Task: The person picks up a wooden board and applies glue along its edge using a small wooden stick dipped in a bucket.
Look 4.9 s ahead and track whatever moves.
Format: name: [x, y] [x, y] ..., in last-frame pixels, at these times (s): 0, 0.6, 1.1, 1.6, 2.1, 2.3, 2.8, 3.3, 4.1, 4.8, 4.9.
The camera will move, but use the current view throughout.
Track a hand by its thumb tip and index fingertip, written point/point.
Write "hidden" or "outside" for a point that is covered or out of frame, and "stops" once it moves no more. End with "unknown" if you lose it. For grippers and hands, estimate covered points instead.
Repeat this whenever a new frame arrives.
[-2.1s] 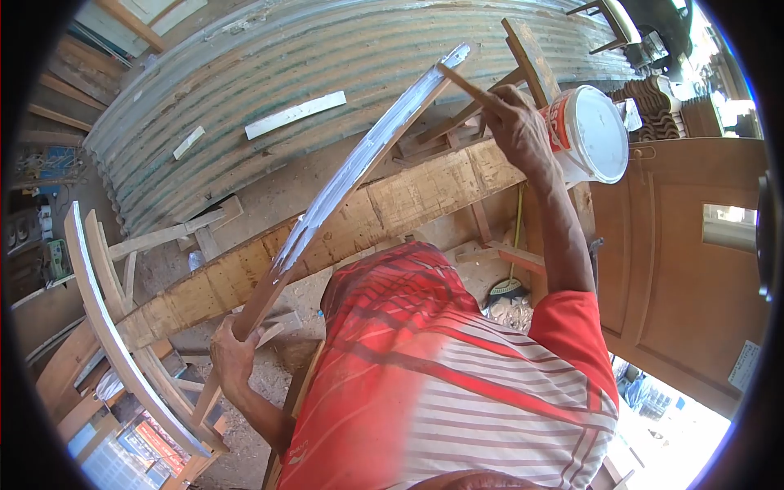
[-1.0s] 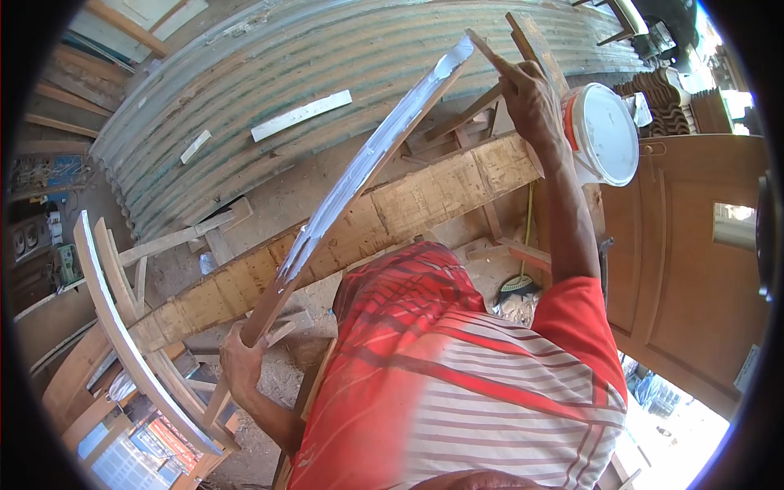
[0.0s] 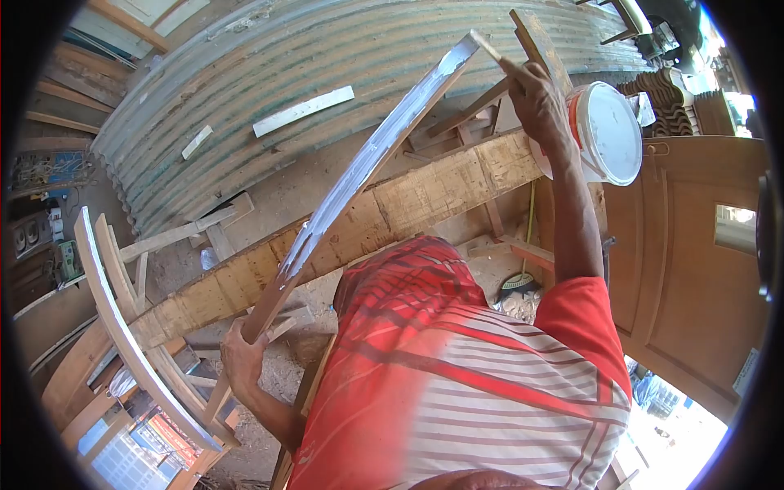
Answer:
long wooden board: [323, 217] [323, 217] [321, 219] [319, 223] [319, 230] [327, 235] [340, 239] [334, 237] [330, 211] stops
small wooden glue stick: [494, 53] [492, 57] [487, 77] [488, 70] [437, 131] [473, 75] [476, 100] [479, 98] [402, 169] [426, 140] [469, 93]
left hand: [267, 336]/[248, 320] [267, 335]/[247, 320] [268, 335]/[249, 321] [266, 336]/[249, 322] [268, 334]/[248, 319] [270, 341]/[253, 323] [281, 349]/[259, 326] [273, 345]/[254, 323] [282, 309]/[259, 289] [249, 353]/[222, 331] [249, 355]/[220, 336]
right hand: [510, 83]/[501, 63] [510, 78]/[499, 59] [505, 100]/[493, 81] [503, 91]/[493, 70] [463, 145]/[446, 128] [508, 81]/[493, 72] [493, 95]/[501, 95] [501, 122]/[493, 106] [440, 189]/[414, 171] [447, 163]/[432, 141] [486, 117]/[478, 94]

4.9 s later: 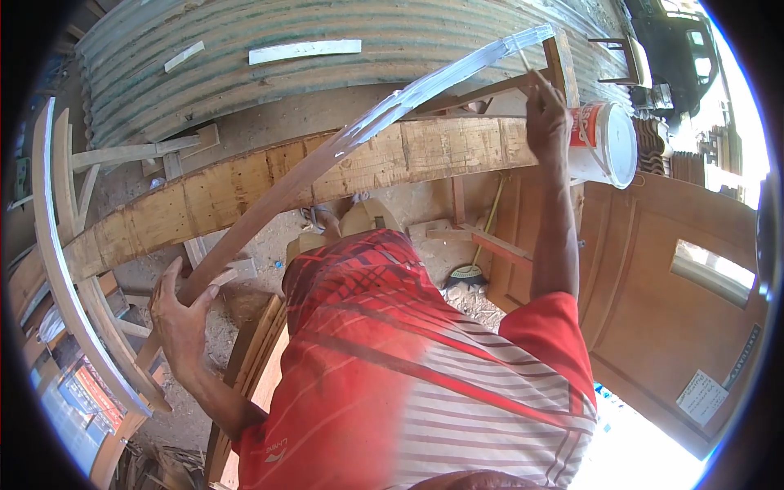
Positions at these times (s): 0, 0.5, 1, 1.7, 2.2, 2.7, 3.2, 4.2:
long wooden board: [358, 132] [354, 129] [353, 131] [321, 126] [303, 141] [334, 150] [318, 163] [350, 135]
small wooden glue stick: [528, 67] [446, 119] [508, 80] [452, 47] [326, 67] [378, 107] [384, 181] [464, 101]
left hand: [210, 291]/[177, 260] [213, 284]/[182, 272] [210, 278]/[180, 259] [190, 251]/[169, 223] [193, 256]/[168, 231] [229, 254]/[197, 236] stops
right hand: [535, 92]/[534, 71] [473, 153]/[460, 123] [501, 102]/[502, 98] [455, 61]/[456, 59] [345, 96]/[345, 90] [391, 155]/[389, 121] [410, 222]/[390, 190] [479, 141]/[473, 113]

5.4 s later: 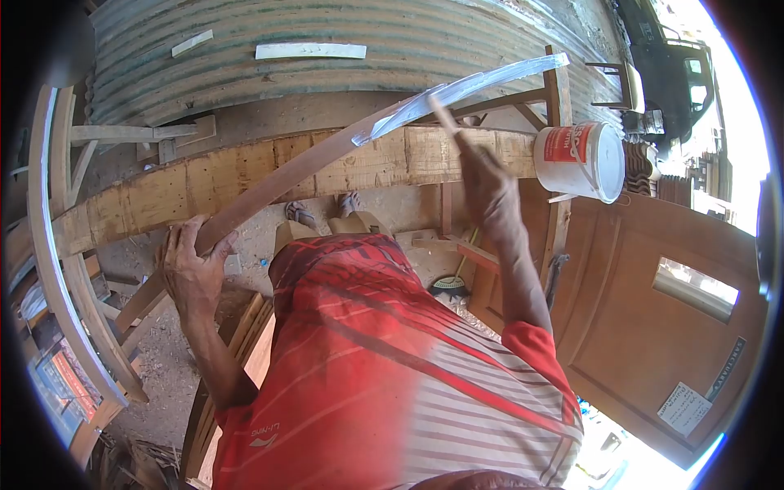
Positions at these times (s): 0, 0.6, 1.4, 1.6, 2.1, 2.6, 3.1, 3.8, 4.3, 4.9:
long wooden board: [365, 132] [355, 137] [342, 145] [345, 143] [345, 143] [341, 144] [320, 155] [347, 141] [385, 106] [370, 118]
small wooden glue stick: [447, 121] [406, 135] [383, 152] [490, 90] [477, 97] [492, 99] [316, 182] hidden hidden hidden
left hand: [227, 237]/[200, 217] [231, 237]/[202, 219] [228, 237]/[201, 216] [229, 237]/[200, 218] [229, 237]/[201, 219] [228, 237]/[201, 215] [224, 250]/[194, 216] [179, 278]/[153, 267] [222, 266]/[188, 266] [208, 251]/[175, 248]
right hand: [466, 163]/[459, 136] [425, 182]/[418, 148] [417, 182]/[400, 152] [502, 127]/[503, 104] [490, 128]/[489, 108] [508, 126]/[507, 107] [363, 215]/[341, 186] [465, 211]/[462, 185] [595, 167]/[592, 168] [585, 168]/[585, 161]

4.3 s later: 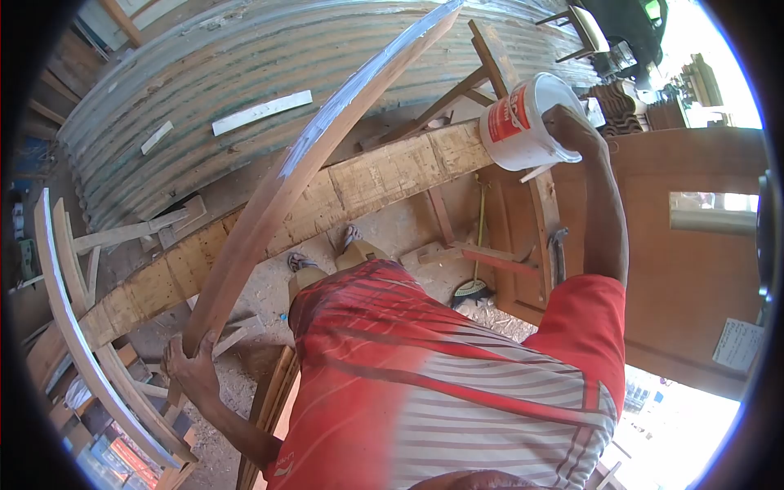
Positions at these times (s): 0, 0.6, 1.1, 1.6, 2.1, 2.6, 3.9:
long wooden board: [306, 154] [306, 167] [306, 176] [298, 189] [254, 222] [264, 214] [294, 191]
small wooden glue stick: hidden hidden [571, 123] [395, 173] [324, 204] [302, 214] [390, 145]
left hand: [207, 334]/[183, 339] [197, 324]/[171, 326] [181, 312]/[157, 304] [189, 306]/[162, 298] stops
right hand: [548, 127]/[546, 130] [540, 133]/[539, 125] [593, 133]/[587, 129] [418, 213]/[414, 192] [348, 238]/[322, 209] [331, 245]/[307, 220] [412, 173]/[396, 138]

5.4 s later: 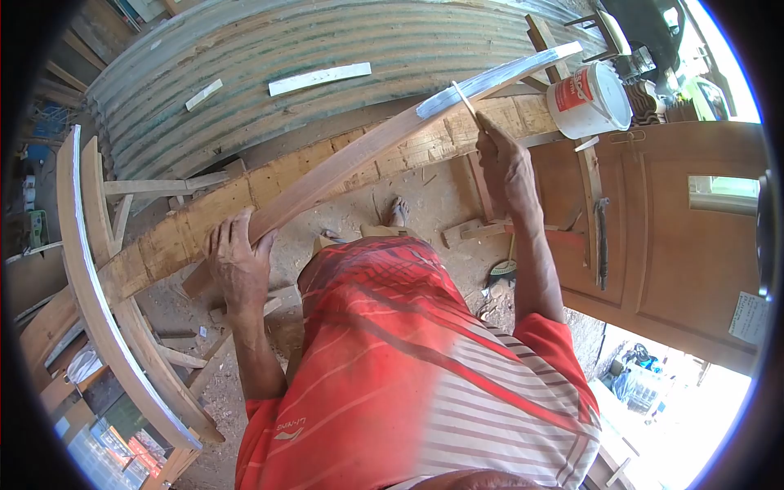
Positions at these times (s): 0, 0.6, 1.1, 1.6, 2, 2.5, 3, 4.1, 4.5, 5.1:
long wooden board: [392, 132] [388, 135] [385, 138] [385, 137] [384, 137] [386, 136] [384, 139] [365, 153] [382, 139] [441, 98]
small wooden glue stick: [469, 108] [496, 107] [504, 104] [504, 100] [522, 86] [498, 89] [496, 97] [364, 181] [517, 94] [616, 93]
left hand: [270, 234]/[247, 207] [243, 257]/[209, 224] [240, 261]/[212, 246] [240, 262]/[211, 249] [239, 262]/[211, 251] [240, 261]/[210, 250] [240, 260]/[210, 252] [231, 273]/[206, 259] [247, 262]/[220, 250] [319, 216]/[288, 202]
right hand: [483, 137]/[478, 114] [504, 134]/[501, 107] [509, 124]/[508, 107] [509, 125]/[509, 109] [530, 106]/[523, 79] [518, 107]/[511, 90] [513, 123]/[504, 105] [400, 207]/[386, 183] [528, 131]/[529, 106] [623, 99]/[621, 97]

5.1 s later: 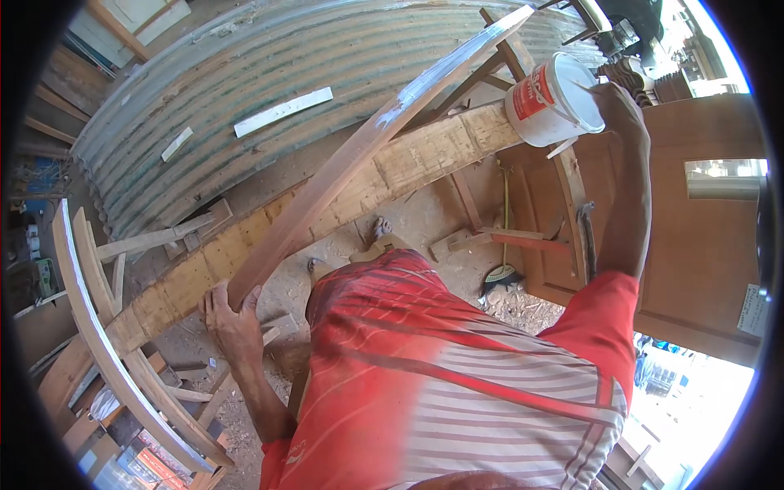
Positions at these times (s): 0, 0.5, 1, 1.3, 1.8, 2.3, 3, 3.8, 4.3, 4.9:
long wooden board: [361, 145] [375, 132] [369, 138] [369, 136] [332, 175] [306, 196] [324, 178] [328, 187] stops
small wooden glue stick: [584, 88] [587, 89] [589, 90] [604, 101] [381, 172] [337, 197] [392, 140] [346, 190] [404, 138] [397, 135]
left hand: [254, 292]/[226, 283] [262, 281]/[226, 269] [251, 291]/[222, 285] [253, 289]/[221, 276] [258, 289]/[238, 278] [259, 290]/[242, 275] [260, 290]/[238, 276] [264, 295]/[241, 280] stops
right hand: [594, 95]/[592, 91] [556, 97]/[555, 98] [604, 97]/[600, 103] [609, 111]/[601, 111] [403, 190]/[394, 173] [374, 216]/[347, 193] [420, 166]/[398, 141] [381, 230]/[350, 192] [422, 172]/[407, 134] [423, 158]/[402, 123]

